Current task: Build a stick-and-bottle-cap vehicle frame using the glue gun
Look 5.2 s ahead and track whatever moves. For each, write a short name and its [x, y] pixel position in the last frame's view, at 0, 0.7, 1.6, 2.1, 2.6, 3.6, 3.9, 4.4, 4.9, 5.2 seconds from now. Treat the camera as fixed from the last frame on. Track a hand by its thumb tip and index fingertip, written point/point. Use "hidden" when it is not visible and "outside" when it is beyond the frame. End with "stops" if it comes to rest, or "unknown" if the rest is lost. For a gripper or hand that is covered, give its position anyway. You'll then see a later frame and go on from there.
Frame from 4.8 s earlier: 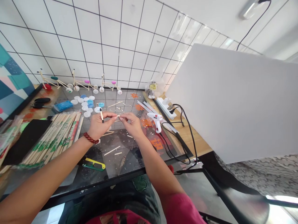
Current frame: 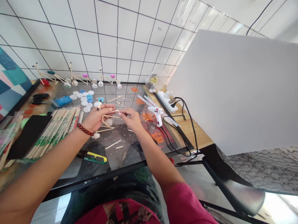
left hand: [114, 109]/[113, 107] [106, 114]/[109, 102] [114, 110]/[112, 109] [113, 111]/[111, 110] [111, 109]/[110, 109] [115, 115]/[113, 114] stops
right hand: [118, 114]/[118, 115] [118, 115]/[117, 114] [117, 117]/[116, 115] [122, 116]/[123, 107] [118, 115]/[117, 115] [117, 115]/[115, 116] stops

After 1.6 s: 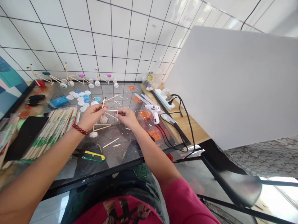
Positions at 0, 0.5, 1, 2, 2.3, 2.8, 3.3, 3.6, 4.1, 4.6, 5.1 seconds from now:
left hand: [110, 109]/[108, 108] [109, 110]/[107, 109] [108, 108]/[107, 108] [111, 113]/[109, 113] stops
right hand: [114, 116]/[114, 114] [119, 115]/[120, 106] [115, 114]/[115, 114] [114, 114]/[112, 115] stops

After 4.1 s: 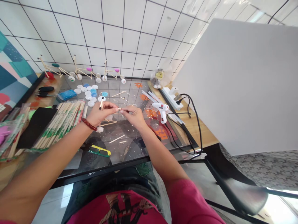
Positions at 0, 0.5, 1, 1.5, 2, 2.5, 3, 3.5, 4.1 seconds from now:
left hand: [120, 110]/[117, 110] [120, 110]/[117, 110] [120, 110]/[117, 111] [121, 110]/[117, 111] [121, 110]/[117, 111] [121, 110]/[117, 111] [121, 110]/[117, 111] [120, 109]/[117, 110] [119, 109]/[115, 102]

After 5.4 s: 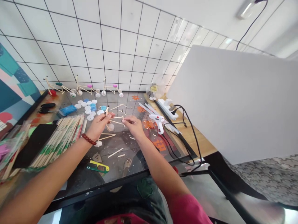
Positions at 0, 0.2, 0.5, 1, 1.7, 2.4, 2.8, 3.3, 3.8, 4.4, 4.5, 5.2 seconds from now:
left hand: [113, 115]/[114, 115] [116, 119]/[115, 117] stops

